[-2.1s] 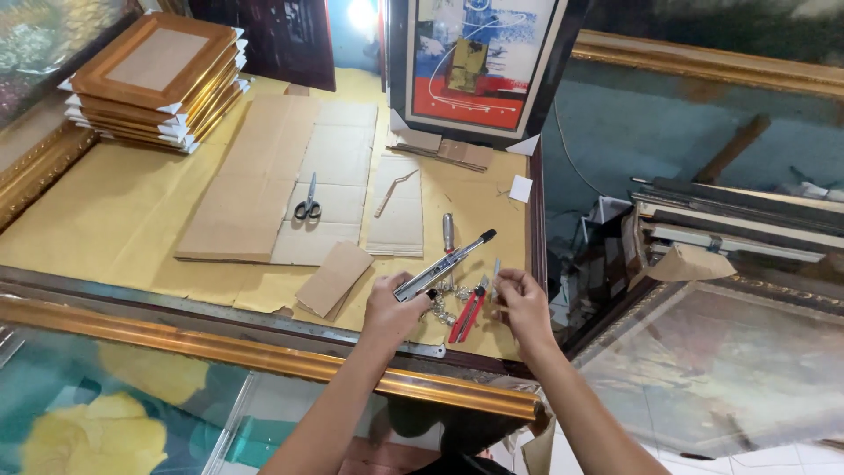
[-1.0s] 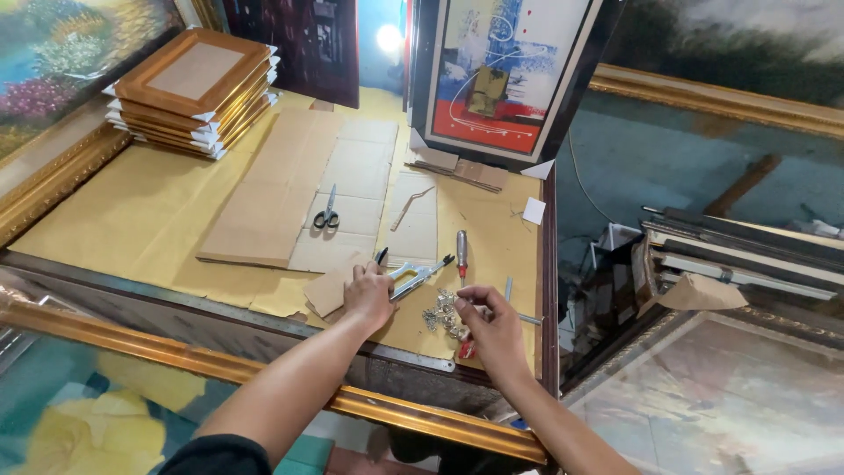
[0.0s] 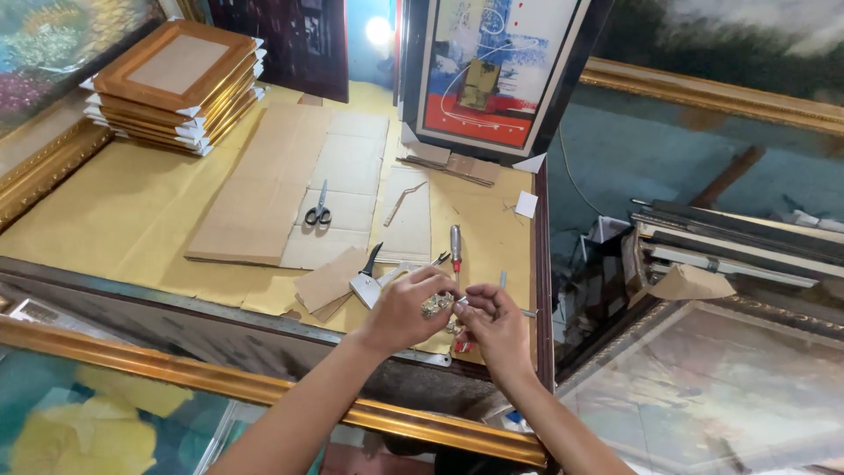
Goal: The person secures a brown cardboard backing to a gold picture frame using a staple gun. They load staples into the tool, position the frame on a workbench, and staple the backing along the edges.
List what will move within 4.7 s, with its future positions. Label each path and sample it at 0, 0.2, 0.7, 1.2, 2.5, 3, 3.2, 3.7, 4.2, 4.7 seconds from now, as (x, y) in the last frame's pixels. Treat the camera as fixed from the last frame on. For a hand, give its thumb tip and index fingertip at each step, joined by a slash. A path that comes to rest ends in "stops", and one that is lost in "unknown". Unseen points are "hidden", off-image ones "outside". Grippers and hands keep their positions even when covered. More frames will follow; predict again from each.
short strip of staples: (460, 301) (458, 306) (458, 304) (456, 304) (461, 304) (462, 300) (445, 301) (439, 291) (417, 273) (415, 273)
left hand: (453, 308)/(460, 294) (455, 307)/(462, 298) (455, 303)/(460, 297) (453, 308)/(463, 295) (458, 306)/(460, 299) (454, 303)/(458, 291) (445, 306)/(450, 293) (435, 295)/(437, 287) (423, 277)/(421, 273) (372, 274)/(373, 249)
right hand: (455, 307)/(469, 292) (453, 311)/(467, 296) (469, 305)/(464, 299) (462, 309)/(460, 302) (471, 302)/(466, 303) (478, 296)/(476, 300) (492, 315)/(494, 323) (479, 278)/(474, 283) (425, 276)/(427, 268) (420, 271)/(416, 275)

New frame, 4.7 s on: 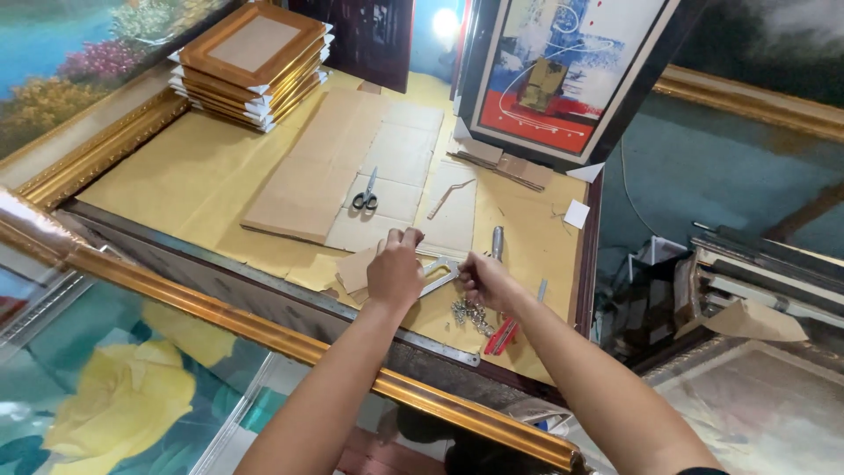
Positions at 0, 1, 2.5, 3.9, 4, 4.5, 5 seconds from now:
silver staple gun: (430, 274) (420, 266) (476, 266) (479, 281) stops
left hand: (415, 265)/(420, 240) (414, 260)/(416, 243) (472, 284)/(476, 266) (476, 293)/(478, 277) stops
right hand: (462, 268)/(457, 272) (440, 272)/(437, 271) (544, 264)/(532, 246) (511, 276)/(478, 244) (511, 278)/(477, 246) (509, 279)/(473, 250) (507, 279)/(499, 275)

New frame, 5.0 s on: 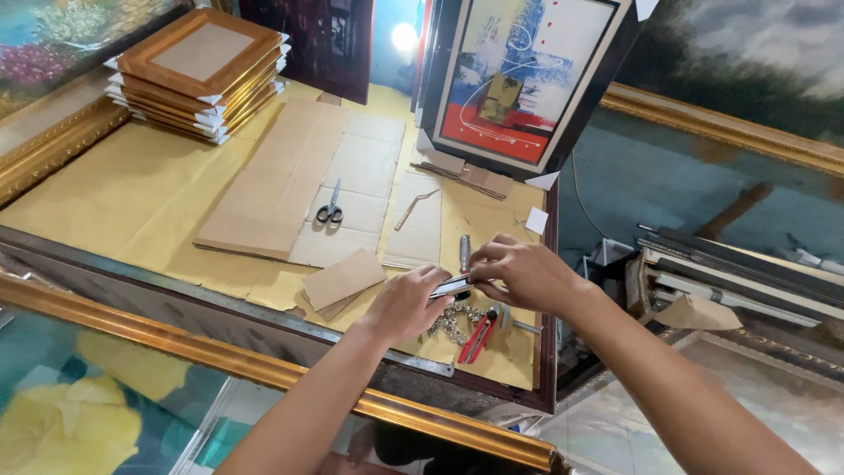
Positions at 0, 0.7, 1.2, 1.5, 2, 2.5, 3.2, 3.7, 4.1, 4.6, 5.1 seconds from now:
silver staple gun: (450, 288) (461, 286) (462, 283) (478, 282) (485, 283) (486, 282) (460, 282) (548, 313) (577, 401) (566, 455) outside
large gold picture frame: (257, 422) (257, 422) (257, 422) (257, 422) (257, 422) (257, 422) (257, 422) (249, 400) (270, 401) outside outside
brown cardboard corner piece: hidden hidden hidden hidden hidden hidden (549, 473) (549, 473) (549, 473) (549, 473) outside
left hand: (448, 299)/(449, 284) (449, 302)/(450, 285) (448, 300)/(452, 281) (454, 301)/(460, 284) (468, 301)/(463, 284) (469, 296)/(465, 285) (460, 282)/(456, 278) (496, 417)/(477, 404) (499, 410)/(490, 382) (510, 432)/(502, 429) outside
right hand: (477, 286)/(468, 283) (493, 270)/(491, 266) (557, 237)/(551, 228) (552, 245)/(505, 248) (565, 241)/(512, 281) (558, 243)/(505, 273) (459, 334)/(462, 280) (539, 347)/(541, 325) (556, 427)/(547, 396) outside/(538, 432) outside/(539, 463)

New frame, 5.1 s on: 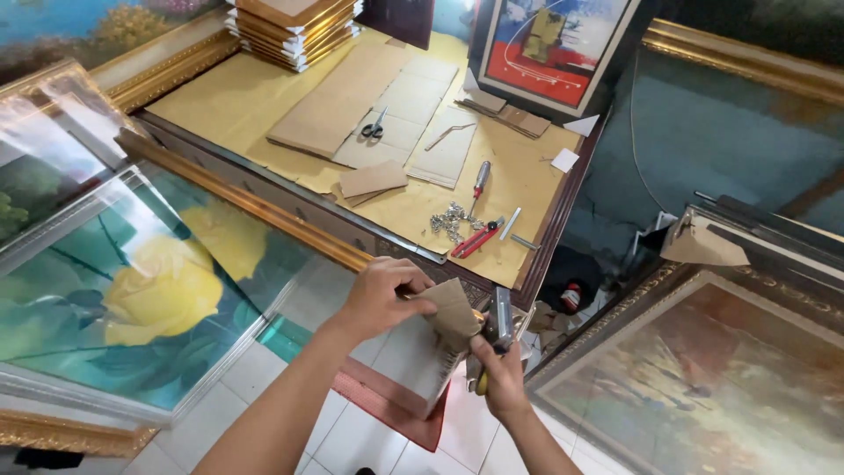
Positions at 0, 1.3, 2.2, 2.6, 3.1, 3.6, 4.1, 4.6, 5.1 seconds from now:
silver staple gun: (498, 327) (491, 349) (485, 353) (450, 389) (423, 418) (414, 396) (404, 413) (409, 383) (465, 324)
large gold picture frame: (283, 297) (246, 315) (317, 331) (305, 352) (274, 360) (279, 360) (267, 357) (277, 352) (320, 319)
brown cardboard corner piece: (450, 310) (446, 321) (451, 382) (420, 436) (399, 468) (387, 463) (385, 471) (401, 453) (446, 372)
left hand: (438, 307)/(416, 299) (445, 332)/(446, 320) (475, 398)/(450, 359) (455, 444)/(421, 407) (423, 469)/(395, 440) (446, 466)/(363, 430) (440, 463)/(361, 433) (450, 452)/(375, 418) (491, 388)/(446, 351)
right hand: (475, 337)/(485, 313) (457, 328)/(467, 348) (517, 375)/(501, 358) (456, 365)/(456, 367) (409, 402)/(422, 416) (443, 402)/(421, 394) (403, 418)/(424, 402) (409, 394)/(420, 380) (462, 342)/(450, 332)

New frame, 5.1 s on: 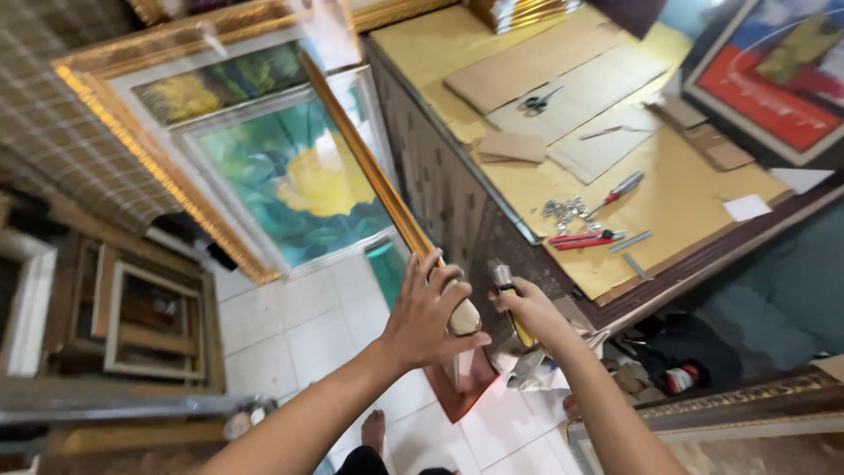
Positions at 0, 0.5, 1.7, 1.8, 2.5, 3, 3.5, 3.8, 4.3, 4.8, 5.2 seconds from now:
silver staple gun: (509, 300) (552, 261) (595, 171) stops
large gold picture frame: (389, 224) (421, 224) (429, 233) (426, 227) (447, 214) (425, 235) stops
brown cardboard corner piece: (463, 317) (519, 280) stops
brown cardboard rectangle: (512, 145) (512, 145) (509, 148) (502, 143) outside (339, 33) (329, 48) (329, 43) (332, 35) (344, 40) (347, 41)
left hand: (488, 344)/(467, 294) (487, 217)/(478, 212) (460, 106)/(447, 121) (455, 101)/(443, 115) (363, 6)/(374, 14) outside/(339, 11) (313, 48)/(332, 35) (307, 34)/(324, 28) (318, 35)/(329, 35) (316, 30)/(335, 24) (332, 49)/(347, 33)
right hand: (491, 304)/(488, 293) (534, 250)/(533, 260) (529, 137)/(551, 124) (502, 138)/(533, 121) outside (335, 27)/(343, 23) (313, 36)/(320, 37) (322, 37)/(328, 40) (312, 51)/(314, 14) (340, 53)/(352, 33) (319, 33)/(350, 8)

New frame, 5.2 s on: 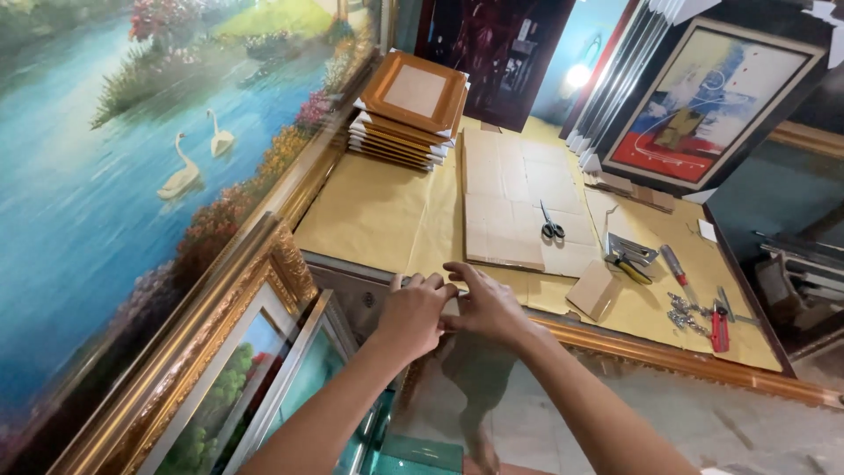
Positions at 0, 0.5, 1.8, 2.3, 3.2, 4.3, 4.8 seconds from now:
silver staple gun: (630, 256) (630, 256) (448, 312) (438, 377) (446, 369) (438, 352) (483, 245)
large gold picture frame: (607, 422) (607, 422) (512, 397) (491, 441) (486, 458) (481, 443) (488, 416)
brown cardboard rectangle: (446, 303) (468, 300) (470, 337) (465, 383) (448, 412) (452, 393) (451, 363)
left hand: (440, 329)/(452, 296) (445, 301)/(457, 292) (458, 319)/(459, 324) (441, 366)/(451, 364) (429, 415)/(439, 392) (439, 402)/(436, 358) (433, 369)/(448, 350)
right hand: (440, 328)/(445, 265) (575, 255)/(579, 243) (484, 282)/(474, 285) (455, 339)/(454, 345) (490, 348)/(492, 347) (480, 354)/(486, 345) (498, 267)/(501, 244)

